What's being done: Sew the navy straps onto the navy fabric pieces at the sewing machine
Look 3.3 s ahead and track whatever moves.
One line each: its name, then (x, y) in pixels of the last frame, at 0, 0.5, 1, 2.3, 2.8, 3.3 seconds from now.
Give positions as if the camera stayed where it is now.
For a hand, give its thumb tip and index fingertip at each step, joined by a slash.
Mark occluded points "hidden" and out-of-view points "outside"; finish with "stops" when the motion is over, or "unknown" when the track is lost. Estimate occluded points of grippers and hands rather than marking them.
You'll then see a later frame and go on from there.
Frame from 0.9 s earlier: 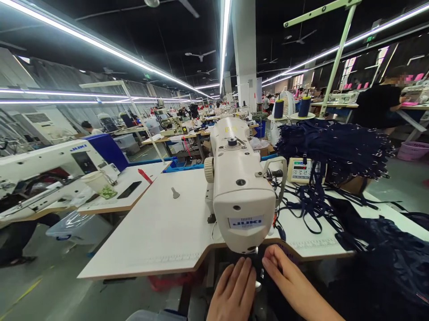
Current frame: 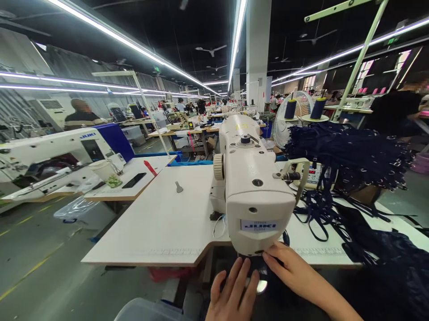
navy fabric piece: (268, 299) (268, 298) (268, 296) (266, 287) (267, 289) (237, 288)
right hand: (263, 252)/(250, 248) (261, 256)/(249, 246) (260, 252)/(250, 249) (261, 249)/(262, 264) (270, 261)/(266, 258) (274, 273)/(273, 281)

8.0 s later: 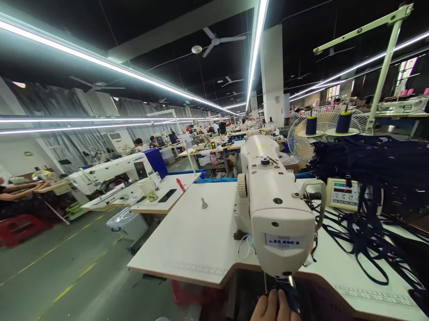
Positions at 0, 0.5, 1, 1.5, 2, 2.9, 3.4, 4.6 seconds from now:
navy fabric piece: hidden hidden (294, 315) (296, 320) outside outside outside outside
navy strap with metal slider: hidden hidden hidden (333, 288) (320, 292) (318, 288) (318, 288) (318, 284)

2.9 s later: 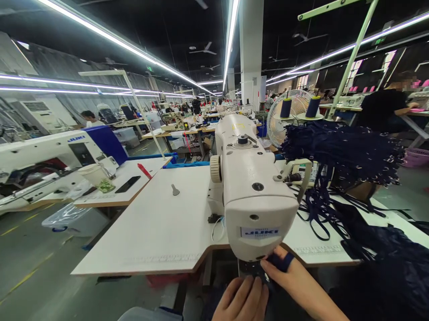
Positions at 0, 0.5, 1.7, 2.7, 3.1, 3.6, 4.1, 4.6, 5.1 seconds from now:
navy fabric piece: (271, 301) (271, 303) (273, 298) (277, 292) (277, 291) (273, 283) (273, 285) (274, 289) (270, 304)
navy strap with metal slider: (284, 261) (284, 262) (284, 258) hidden hidden hidden hidden (280, 245) (307, 293)
left hand: (268, 307)/(270, 289) (261, 301)/(267, 287) (261, 295)/(268, 283) (272, 293)/(266, 270) (270, 286)/(265, 269) (272, 292)/(260, 268) (276, 301)/(264, 273) (270, 304)/(267, 276) (259, 287)/(261, 283)
right hand: (263, 259)/(263, 263) (263, 260)/(263, 263) (263, 255)/(260, 255) (255, 243)/(247, 235) (255, 241)/(248, 236) (253, 240)/(247, 234) (253, 241)/(246, 236) (261, 241)/(256, 244) (279, 282)/(278, 273)

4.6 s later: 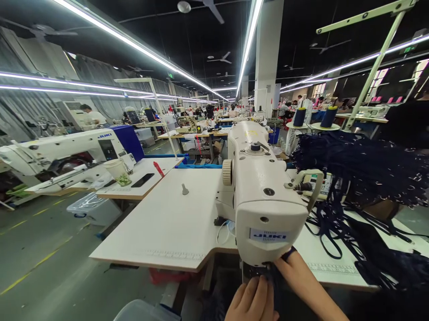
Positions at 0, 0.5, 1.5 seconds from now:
navy fabric piece: (278, 299) (273, 312) (269, 315)
navy strap with metal slider: (287, 255) (313, 307) (295, 301)
left hand: (273, 313)/(271, 285) (263, 293)/(265, 290) (253, 303)/(262, 289)
right hand: (267, 248)/(261, 250) (284, 292)/(283, 283) (266, 282)/(264, 285)

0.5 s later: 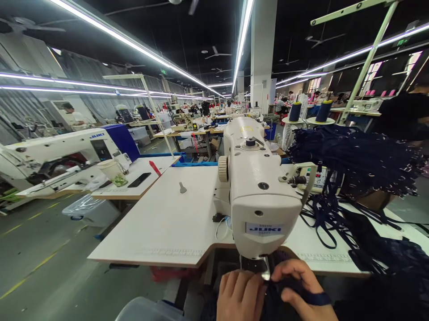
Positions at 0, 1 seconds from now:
navy strap with metal slider: (308, 294) (292, 290)
left hand: (261, 284)/(263, 281) (252, 293)/(260, 280)
right hand: (281, 282)/(280, 273) (264, 274)/(262, 276)

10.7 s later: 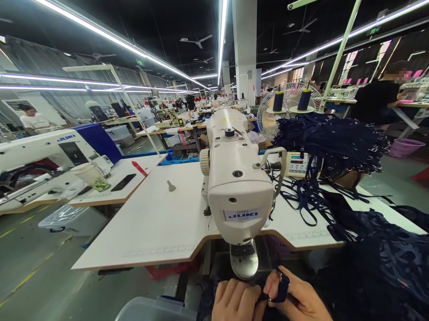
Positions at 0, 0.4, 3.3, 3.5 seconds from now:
navy fabric piece: (261, 309) (250, 292) (248, 292) (245, 286)
navy strap with metal slider: (282, 287) (263, 253) (260, 259) (256, 256)
right hand: (268, 297)/(271, 308) (257, 267)/(258, 271) (255, 269)/(253, 274) (254, 263)/(251, 268)

